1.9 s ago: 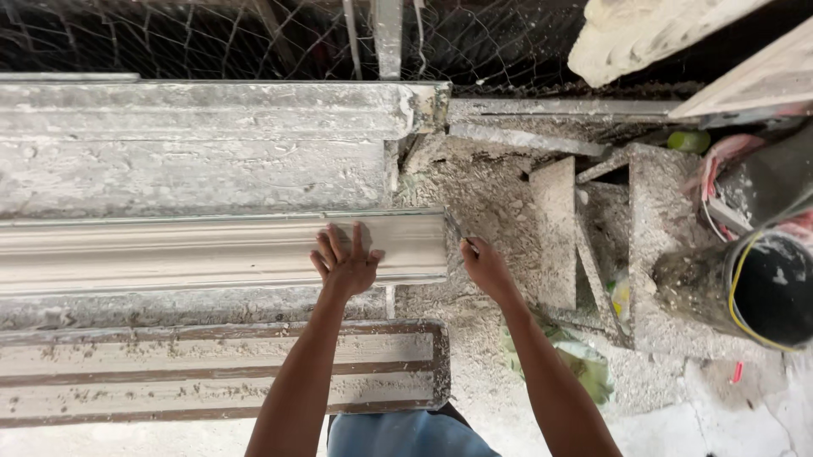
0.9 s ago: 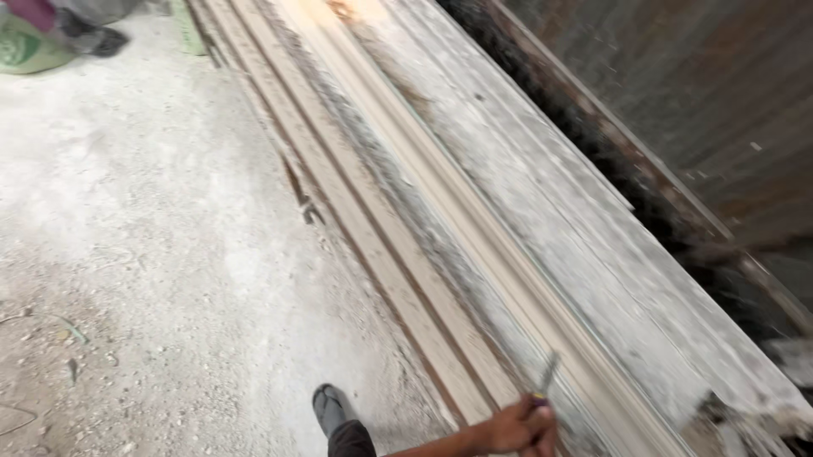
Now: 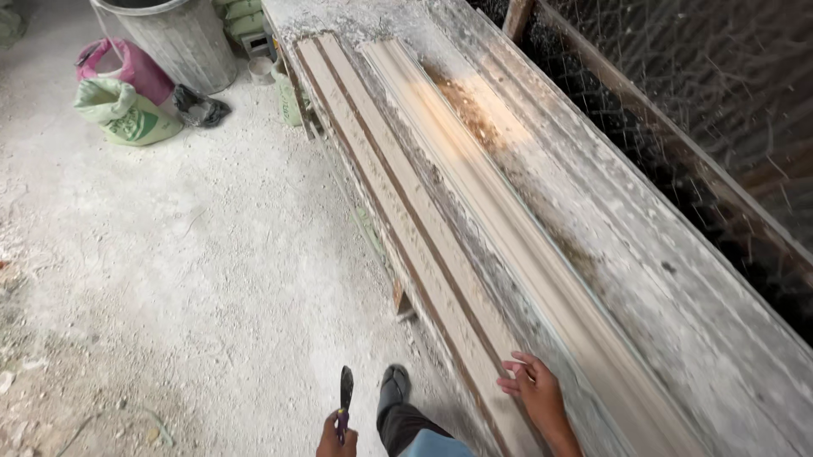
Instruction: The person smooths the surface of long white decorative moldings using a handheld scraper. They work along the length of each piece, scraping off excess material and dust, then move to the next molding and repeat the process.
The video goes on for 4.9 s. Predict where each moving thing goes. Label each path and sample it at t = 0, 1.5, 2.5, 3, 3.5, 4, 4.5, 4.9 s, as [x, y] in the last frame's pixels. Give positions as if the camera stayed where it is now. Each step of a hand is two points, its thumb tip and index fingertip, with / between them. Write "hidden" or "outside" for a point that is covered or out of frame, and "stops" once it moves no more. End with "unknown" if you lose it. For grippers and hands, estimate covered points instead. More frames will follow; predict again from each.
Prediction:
metal scraper with purple handle: [344, 401] [381, 22] [381, 25] [382, 37] [386, 51] [373, 24] [377, 39] [381, 50]
left hand: [355, 417]/[337, 401] [392, 31]/[382, 24] [390, 36]/[383, 29] [391, 50]/[381, 42] [373, 58]/[375, 59] [350, 20]/[361, 25] [360, 26]/[367, 37] [364, 36]/[373, 46]
right hand: [519, 369]/[512, 358] [406, 68]/[415, 56] [406, 65]/[415, 53] [407, 63]/[415, 50] [406, 63]/[417, 51] [406, 74]/[418, 62] [387, 105]/[405, 100] [381, 112]/[400, 111]

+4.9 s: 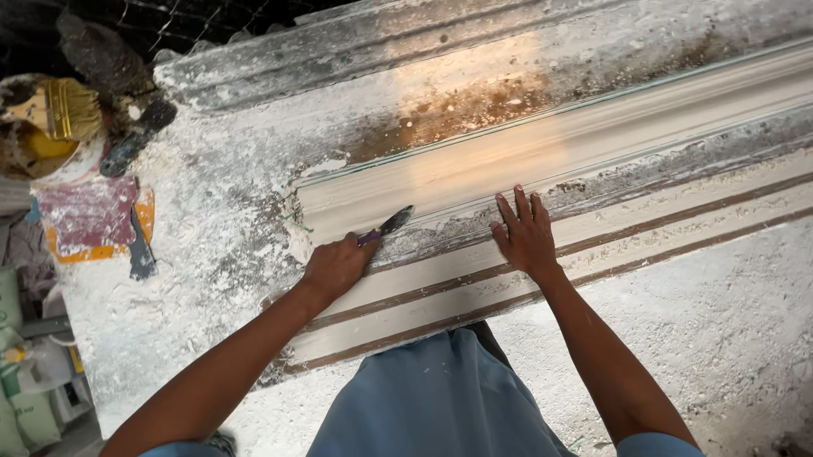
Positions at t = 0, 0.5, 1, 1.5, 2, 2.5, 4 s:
metal scraper with purple handle: [386, 226] [408, 220] [473, 195] [541, 171] [589, 155] [613, 145] [621, 139]
left hand: [357, 255]/[371, 240] [391, 247]/[400, 235] [452, 227]/[462, 210] [525, 200]/[529, 186] [573, 180]/[577, 170] [600, 172]/[599, 165] [608, 165]/[609, 155]
right hand: [494, 225]/[498, 196] [513, 224]/[519, 196] [583, 185]/[588, 161] [629, 170]/[632, 144] [635, 163]/[641, 137] [711, 125]/[720, 98] [757, 125]/[759, 103]

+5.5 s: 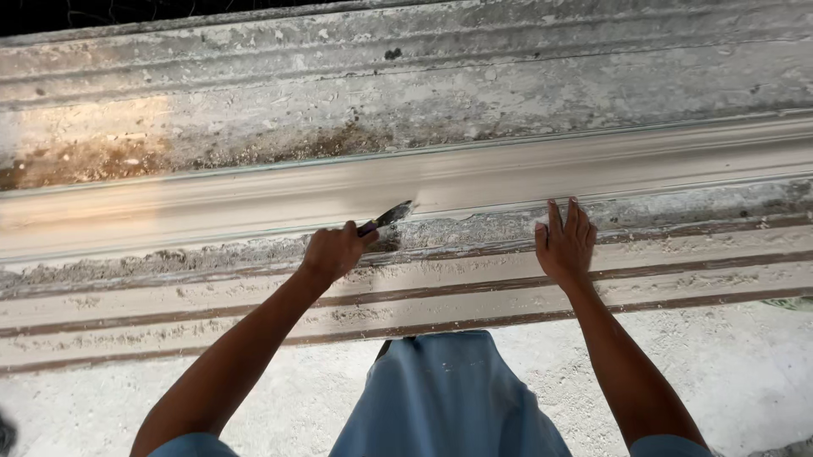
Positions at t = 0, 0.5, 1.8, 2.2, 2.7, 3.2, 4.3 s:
metal scraper with purple handle: [385, 218] [421, 216] [512, 213] [580, 202] [633, 195] [671, 202] [737, 183]
left hand: [365, 242]/[378, 230] [396, 241]/[409, 231] [489, 235]/[499, 224] [550, 229]/[559, 220] [608, 221]/[612, 213] [646, 228]/[653, 219] [719, 208]/[722, 200]
right hand: [543, 227]/[555, 202] [543, 228]/[556, 203] [652, 224]/[668, 198] [657, 222]/[667, 199] [686, 218]/[695, 195] outside outside

